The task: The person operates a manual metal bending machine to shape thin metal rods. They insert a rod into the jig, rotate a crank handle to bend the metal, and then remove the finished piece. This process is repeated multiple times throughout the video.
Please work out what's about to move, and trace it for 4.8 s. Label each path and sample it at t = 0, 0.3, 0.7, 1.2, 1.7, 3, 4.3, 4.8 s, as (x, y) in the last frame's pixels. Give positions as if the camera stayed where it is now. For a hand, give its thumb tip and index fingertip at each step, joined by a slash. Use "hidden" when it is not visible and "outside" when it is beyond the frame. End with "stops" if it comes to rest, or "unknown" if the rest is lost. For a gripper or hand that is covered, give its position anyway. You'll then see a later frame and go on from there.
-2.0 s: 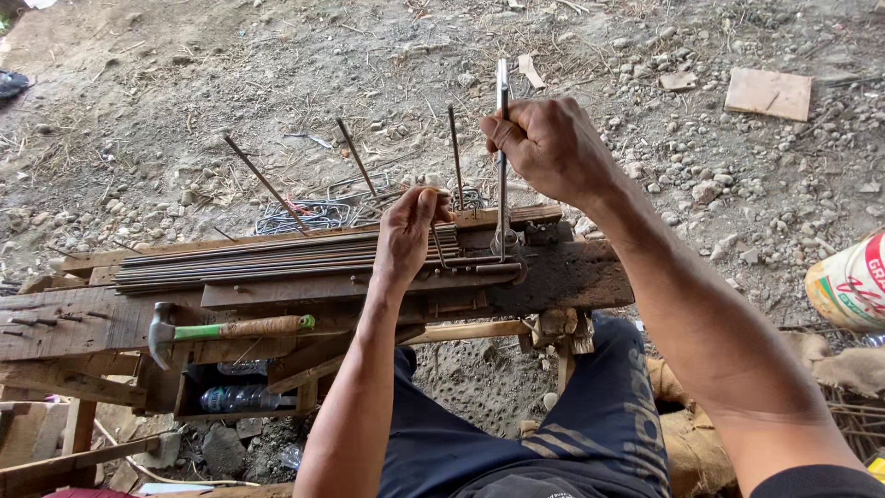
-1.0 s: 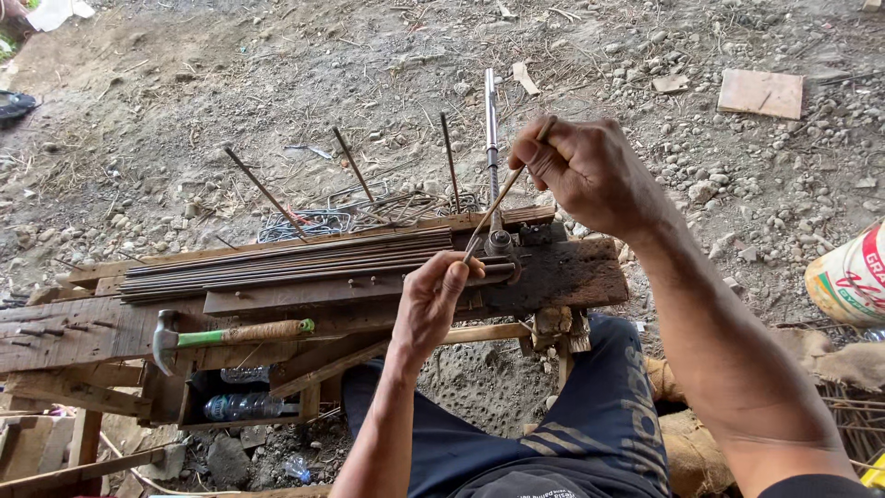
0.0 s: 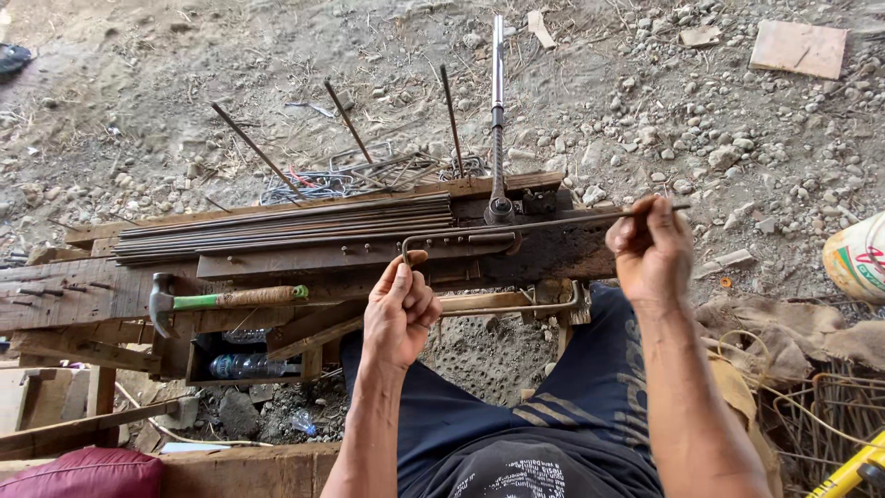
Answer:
bent metal rod stirrup: (477, 232) (467, 233) (463, 234) (460, 233) (456, 238) (453, 230) (457, 238) (459, 238)
long metal bender handle: (498, 116) (498, 116) (498, 116) (498, 116) (506, 119) (663, 168) (710, 311) (710, 295)
left hand: (404, 264)/(420, 249) (405, 276)/(395, 256) (402, 271)/(397, 247) (404, 274)/(397, 246) (401, 280)/(396, 248) (521, 295)/(513, 301) (516, 293)/(514, 293) (523, 299)/(518, 288)
right hand: (667, 200)/(638, 207) (614, 215)/(590, 220) (577, 214)/(556, 226) (552, 180)/(551, 187) (513, 160)/(503, 158) (666, 166)/(666, 163) (693, 323)/(717, 328) (694, 308)/(718, 315)

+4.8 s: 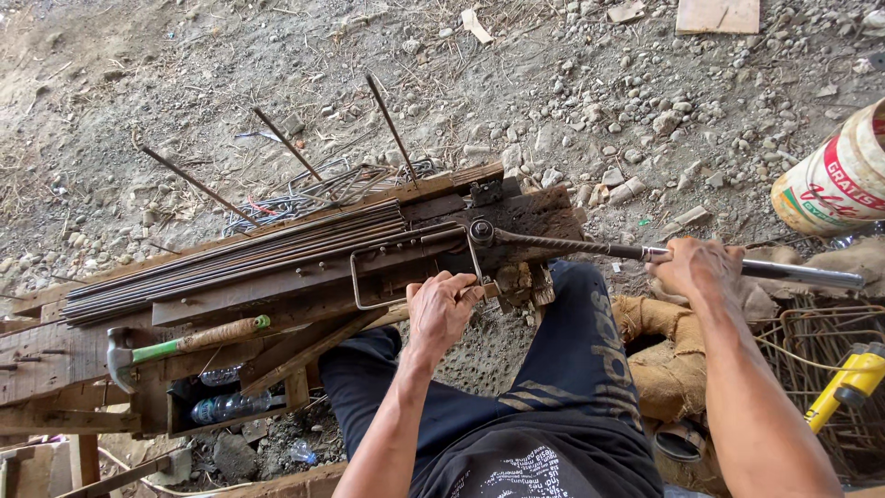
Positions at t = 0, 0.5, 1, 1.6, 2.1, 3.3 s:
bent metal rod stirrup: (411, 241) (412, 240) (409, 243) (365, 203) (328, 272) (471, 276)
long metal bender handle: (657, 255) (655, 249) (654, 238) (649, 219) (652, 229) (645, 216)
left hand: (482, 289)/(477, 279) (441, 305)/(433, 272) (390, 314)/(372, 259) (316, 226)/(334, 219) (418, 330)/(408, 281) (497, 341)/(474, 299)
right hand: (647, 270)/(670, 273) (648, 264)/(670, 262) (649, 254)/(673, 249) (647, 232)/(670, 237) (652, 239)/(666, 237) (657, 222)/(664, 224)

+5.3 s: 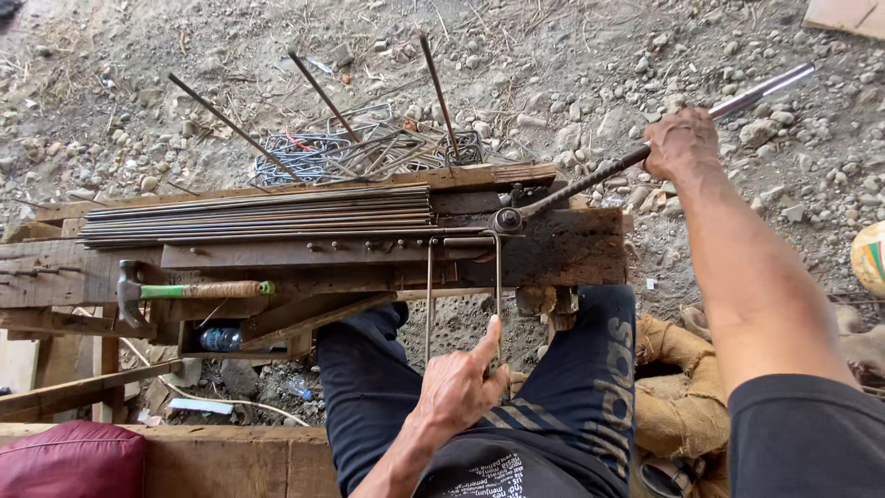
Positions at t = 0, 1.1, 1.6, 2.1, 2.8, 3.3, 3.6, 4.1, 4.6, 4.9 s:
bent metal rod stirrup: (498, 284) (499, 311) (502, 313) (500, 312) (266, 76) (364, 156) (357, 154) (354, 156) (369, 153) (374, 157)
long metal bender handle: (654, 147) (689, 343) (689, 351) (677, 378) (684, 343) (689, 344) (693, 342) (695, 333) stops
left hand: (503, 368)/(496, 317) (502, 373)/(495, 318) (501, 367)/(496, 312) (510, 375)/(494, 313) (169, 145)/(199, 153) (312, 155)/(318, 153) (311, 146)/(302, 146) (316, 159)/(307, 149) (336, 148)/(330, 144) (343, 161)/(344, 156)
right hand: (648, 143)/(635, 137) (664, 347)/(702, 363) (663, 351)/(700, 364) (651, 378)/(687, 395) (666, 349)/(693, 362) (675, 347)/(695, 361) (673, 338)/(700, 356) (670, 335)/(701, 352) (676, 323)/(695, 342) (671, 318)/(695, 343)

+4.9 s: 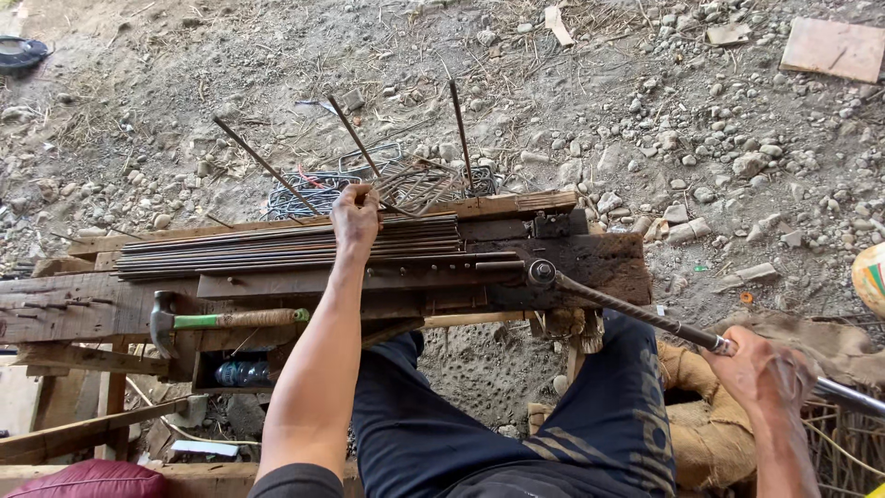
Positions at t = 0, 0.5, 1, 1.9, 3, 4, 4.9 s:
long metal bender handle: (723, 346) (723, 339) (722, 333) (723, 316) (514, 134) stops
straight thin metal rod: hidden hidden hidden (289, 235) (480, 289) (612, 243) (551, 317)
left hand: (376, 192)/(376, 187) (394, 209)/(387, 187) (379, 221)/(372, 199) (331, 243)/(330, 229) (557, 350)/(569, 346) (573, 428)/(582, 415) (564, 429)/(574, 425)
right hand: (695, 338)/(721, 363) (696, 343)/(724, 349) (702, 338)/(732, 351) (709, 317)/(733, 338) (586, 368)/(579, 342) (636, 361)/(619, 365) (558, 313)/(531, 318)

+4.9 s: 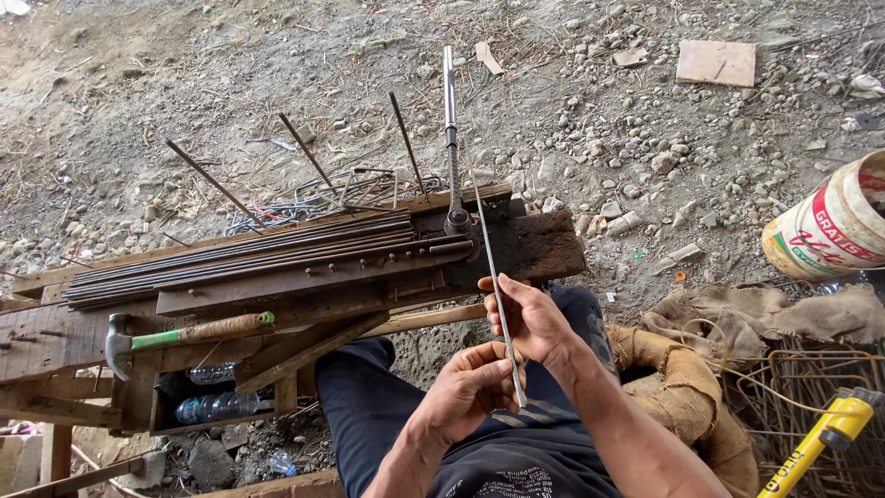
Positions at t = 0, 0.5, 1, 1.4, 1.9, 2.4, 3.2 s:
straight thin metal rod: (494, 277) (493, 276) (327, 335) (298, 283) (296, 261) (300, 262) (303, 263)
left hand: (513, 364)/(522, 362) (518, 369)/(518, 369) (430, 299)/(436, 275) (351, 281)/(349, 283) (332, 257)/(329, 247) (324, 264)/(329, 254) (326, 263)/(330, 252)
right hand: (501, 276)/(479, 286) (494, 288)/(484, 292) (482, 326)/(474, 342) (507, 270)/(505, 278) (479, 239)/(479, 244) (492, 235)/(492, 229) (484, 232)/(483, 230)

